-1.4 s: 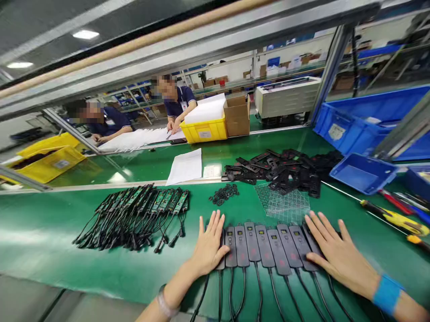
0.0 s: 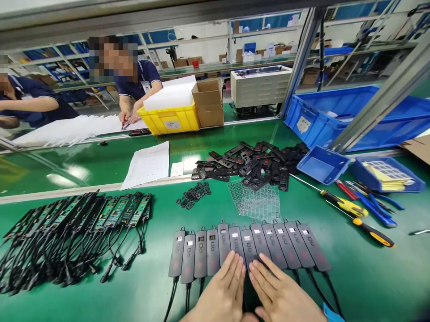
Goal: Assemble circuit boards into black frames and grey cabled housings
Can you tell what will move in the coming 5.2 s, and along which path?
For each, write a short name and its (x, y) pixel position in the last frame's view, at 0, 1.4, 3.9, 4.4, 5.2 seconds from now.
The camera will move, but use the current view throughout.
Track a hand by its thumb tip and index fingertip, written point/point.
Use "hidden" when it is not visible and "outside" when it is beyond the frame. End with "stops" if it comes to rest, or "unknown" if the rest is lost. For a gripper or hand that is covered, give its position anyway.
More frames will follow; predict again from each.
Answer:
left hand: (256, 303)/(247, 272) (247, 219)/(253, 207) (182, 235)/(185, 230) (175, 248)/(185, 240) (169, 241)/(183, 230)
right hand: (255, 303)/(250, 274) (278, 213)/(270, 210) unknown

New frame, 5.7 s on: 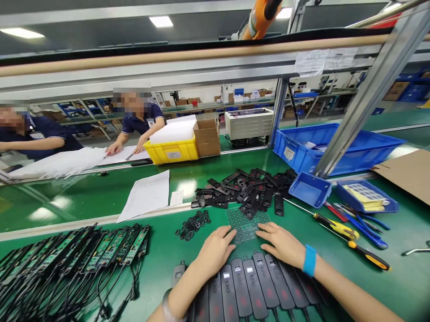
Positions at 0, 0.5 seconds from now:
left hand: (231, 245)/(236, 231) (230, 236)/(234, 228)
right hand: (262, 247)/(254, 234) (274, 243)/(266, 238)

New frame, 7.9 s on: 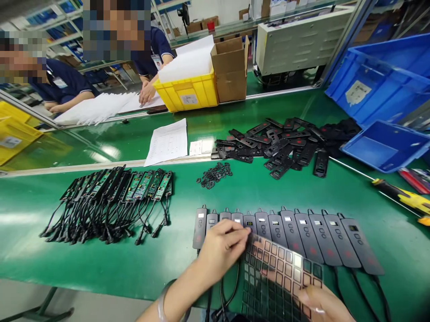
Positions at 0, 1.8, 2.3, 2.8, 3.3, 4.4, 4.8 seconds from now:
clear sheet of black-edged window stickers: hidden hidden (283, 290) (283, 290) (283, 287) (292, 299) (288, 290)
left hand: (245, 237)/(253, 233) (246, 231)/(251, 224) (263, 245)/(273, 235) (274, 243)/(283, 242) (262, 228)/(263, 221) (295, 262)/(304, 251) (280, 235)/(285, 230)

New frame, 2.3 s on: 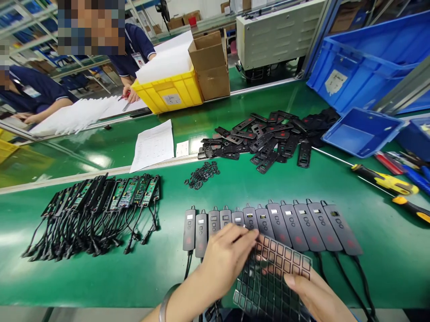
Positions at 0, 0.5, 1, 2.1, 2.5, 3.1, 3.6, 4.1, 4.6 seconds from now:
clear sheet of black-edged window stickers: (271, 281) (271, 281) (270, 279) (279, 289) (275, 280) (276, 282) (293, 288) (282, 276) (283, 277)
left hand: (249, 240)/(258, 230) (259, 238)/(267, 236) (248, 224)/(251, 216) (280, 253)/(288, 242) (266, 229)/(271, 223) (263, 225)/(267, 217) (295, 257)/(307, 247) (274, 217)/(276, 211) (271, 216)/(276, 209)
right hand: (283, 270)/(266, 246) (284, 269)/(269, 247) (285, 267)/(266, 247) (292, 271)/(278, 246) (292, 262)/(274, 240) (294, 266)/(275, 244) (304, 268)/(283, 246) (303, 259)/(282, 236) (303, 261)/(281, 237)

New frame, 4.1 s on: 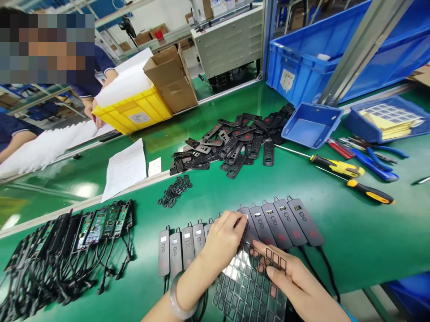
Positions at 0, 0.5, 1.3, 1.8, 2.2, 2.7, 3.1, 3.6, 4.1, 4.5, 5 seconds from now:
clear sheet of black-edged window stickers: (250, 286) (251, 287) (275, 280) (265, 277) (268, 281) (278, 276) (269, 276) (269, 275) (273, 280) (278, 269) (284, 275)
left hand: (243, 224)/(246, 216) (241, 223)/(246, 214) (277, 248)/(288, 244) (259, 221)/(261, 214) (248, 221)/(258, 215) (293, 262)/(304, 251) (278, 226)/(284, 224) (270, 217)/(273, 210) (265, 216)/(274, 213) (314, 270)/(325, 259) (291, 216)/(295, 214)
right hand: (268, 263)/(252, 242) (269, 266)/(252, 243) (288, 261)/(266, 245) (288, 259)/(266, 238) (287, 259)/(266, 240) (292, 262)/(282, 270) (292, 257)/(271, 243) (291, 258)/(271, 239) (294, 259)/(272, 242) (300, 264)/(285, 264) (305, 256)/(284, 233)

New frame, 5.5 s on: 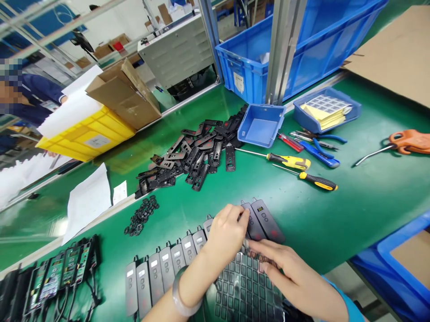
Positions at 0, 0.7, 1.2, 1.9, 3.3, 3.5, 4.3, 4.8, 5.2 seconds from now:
clear sheet of black-edged window stickers: (247, 286) (252, 289) (251, 293) (250, 292) (257, 272) (274, 266) (278, 244) (245, 169) (241, 176)
left hand: (245, 218)/(247, 212) (245, 219)/(248, 215) (235, 220)/(232, 211) (249, 227)/(247, 204) (234, 239)/(230, 222) (239, 244)/(230, 229) (226, 212)/(229, 208) (220, 203)/(221, 202) (253, 217)/(256, 214)
right hand: (263, 263)/(248, 243) (265, 265)/(247, 245) (263, 265)/(245, 244) (263, 265)/(245, 246) (282, 262)/(265, 243) unknown

